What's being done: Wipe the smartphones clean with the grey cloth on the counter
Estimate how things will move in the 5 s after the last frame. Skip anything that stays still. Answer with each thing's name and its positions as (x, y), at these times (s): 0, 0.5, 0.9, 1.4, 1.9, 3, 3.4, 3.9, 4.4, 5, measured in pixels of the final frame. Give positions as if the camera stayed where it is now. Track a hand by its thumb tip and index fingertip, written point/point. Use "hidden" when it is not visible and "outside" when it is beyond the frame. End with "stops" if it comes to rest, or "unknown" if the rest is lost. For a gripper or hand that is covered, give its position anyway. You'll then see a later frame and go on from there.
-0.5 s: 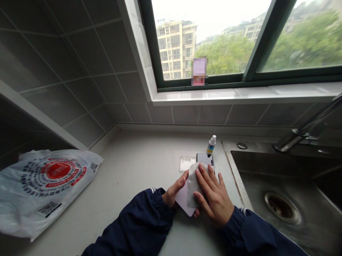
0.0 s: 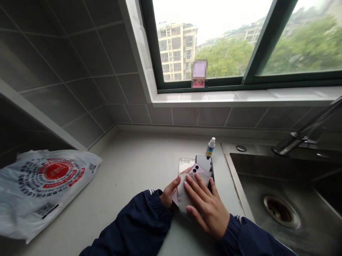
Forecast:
lilac smartphone: (190, 186) (189, 190) (192, 186) (192, 185) (186, 195) (176, 171) (183, 168) (184, 167) stops
grey cloth: (190, 194) (191, 199) (185, 199) (185, 197) (195, 192) (213, 182) stops
left hand: (180, 176)/(193, 169) (183, 181)/(197, 176) (179, 174)/(196, 171) (179, 174)/(195, 171) (183, 181)/(197, 177) (177, 169)/(176, 156) (189, 174)/(177, 155) (194, 170)/(181, 153) (193, 168)/(181, 152) (192, 166)/(180, 152)
right hand: (190, 204)/(185, 183) (189, 206)/(184, 186) (184, 218)/(174, 195) (185, 217)/(175, 195) (195, 198)/(191, 178) (221, 174)/(217, 172) (220, 172)/(217, 171) (219, 172)/(216, 171) stops

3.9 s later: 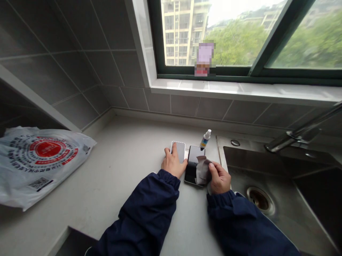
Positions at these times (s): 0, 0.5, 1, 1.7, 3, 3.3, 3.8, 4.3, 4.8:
white smartphone: (196, 166) (196, 166) (196, 166) (196, 166) (196, 166) (196, 166) (196, 166) (196, 166) (191, 173)
grey cloth: (203, 170) (202, 170) (202, 171) (201, 171) (202, 171) (203, 171) (198, 175) (199, 174) (197, 181)
left hand: (186, 159)/(175, 142) (185, 157)/(175, 141) (185, 156)/(175, 141) (179, 168)/(174, 149) (188, 178)/(181, 154) (188, 178)/(179, 152) (188, 179)/(179, 153) (178, 166)/(177, 153) (172, 164)/(166, 149)
right hand: (210, 163)/(207, 162) (209, 163)/(206, 162) (208, 163)/(205, 162) (208, 163)/(205, 162) (209, 164)/(205, 162) (208, 164)/(205, 163) (201, 165)/(198, 167) (204, 164)/(200, 165) (201, 171)/(196, 171)

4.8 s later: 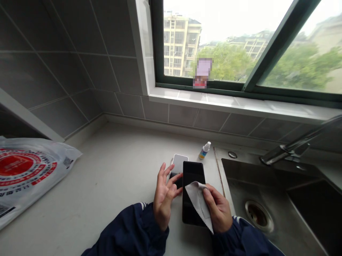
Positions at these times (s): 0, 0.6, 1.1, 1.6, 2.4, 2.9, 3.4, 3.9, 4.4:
white smartphone: (194, 193) (189, 207) stops
grey cloth: (199, 202) (194, 215) (194, 216) (194, 216) (196, 215) (194, 217) (197, 217) (217, 183) (187, 186)
left hand: (172, 183)/(164, 164) (177, 185)/(199, 189) (177, 185)/(196, 185) (181, 188)/(200, 189) (180, 188)/(199, 187) (177, 185)/(197, 184) (177, 185)/(195, 184) (176, 189)/(197, 188) (179, 189)/(192, 183)
right hand: (204, 190)/(197, 189) (199, 199)/(192, 202) (199, 198)/(192, 203) (199, 198)/(192, 202) (201, 199)/(194, 199) (200, 200)/(191, 201) (202, 201)/(193, 199) (222, 173)/(217, 171) (186, 214)/(181, 186)

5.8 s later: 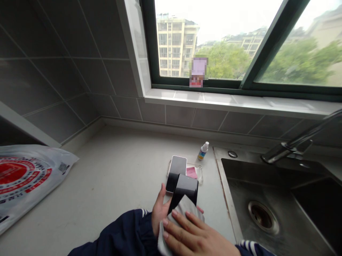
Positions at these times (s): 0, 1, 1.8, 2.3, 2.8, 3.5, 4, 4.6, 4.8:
white smartphone: hidden (181, 206) (180, 210) (182, 210) (186, 210) (186, 205) (186, 203) (189, 203) (191, 205)
grey cloth: (179, 223) (177, 214) (184, 196) (186, 215) (186, 187) (185, 219) (185, 217) (189, 188) (188, 182)
right hand: (177, 255)/(164, 236) (177, 251)/(165, 216) (188, 242)/(180, 195) outside/(176, 220) (188, 219)/(183, 185) (189, 248)/(174, 236) (184, 248)/(170, 231) (186, 224)/(179, 189) (186, 214)/(183, 180)

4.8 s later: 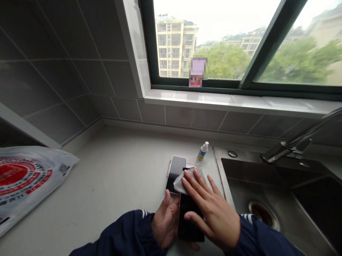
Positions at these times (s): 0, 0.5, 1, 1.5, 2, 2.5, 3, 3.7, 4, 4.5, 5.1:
white smartphone: (191, 205) (190, 204) (189, 207) (187, 209) (185, 210) (192, 222) (192, 218) (194, 222) (186, 219) (183, 200) (185, 197)
grey cloth: (188, 182) (189, 184) (192, 178) (196, 178) (203, 186) (192, 182) (197, 180) (195, 182) (188, 183) (187, 220) (185, 205)
left hand: (170, 191)/(189, 185) (171, 192)/(188, 184) (176, 197)/(196, 197) (173, 193)/(192, 189) (170, 191)/(195, 192) (177, 200)/(208, 222) (178, 204)/(201, 204) (179, 209)/(204, 208) (172, 196)/(197, 201) (165, 184)/(196, 195) (171, 186)/(194, 187)
right hand: (186, 214)/(183, 180) (183, 220)/(179, 185) (189, 204)/(187, 175) (202, 187)/(195, 171) (204, 179)/(199, 173) (200, 184)/(193, 175) (200, 183)/(199, 182) (198, 186)/(197, 185) (198, 191)/(188, 178) (176, 244)/(167, 229) (192, 243)/(179, 205)

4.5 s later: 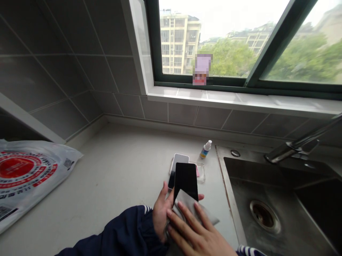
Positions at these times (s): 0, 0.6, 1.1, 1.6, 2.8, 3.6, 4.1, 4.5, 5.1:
white smartphone: (186, 197) (188, 195) (189, 202) (188, 199) (174, 183) (178, 186) (176, 183) (184, 193) (182, 193)
grey cloth: (190, 217) (187, 203) (191, 185) (184, 202) (190, 213) (208, 216) (209, 217) (214, 185) (177, 212)
left hand: (167, 181)/(199, 192) (173, 184)/(196, 185) (178, 187)/(202, 190) (176, 185)/(199, 187) (174, 183)/(183, 175) (186, 203)/(168, 167) (172, 186)/(171, 165) (173, 187)/(189, 180) (177, 181)/(190, 189)
right hand: (178, 240)/(169, 225) (194, 239)/(182, 202) (186, 220)/(183, 183) (182, 250)/(174, 199) (203, 222)/(190, 200) (197, 185)/(190, 189) (197, 186)/(195, 203) (218, 165)/(206, 169) (177, 241)/(168, 203)

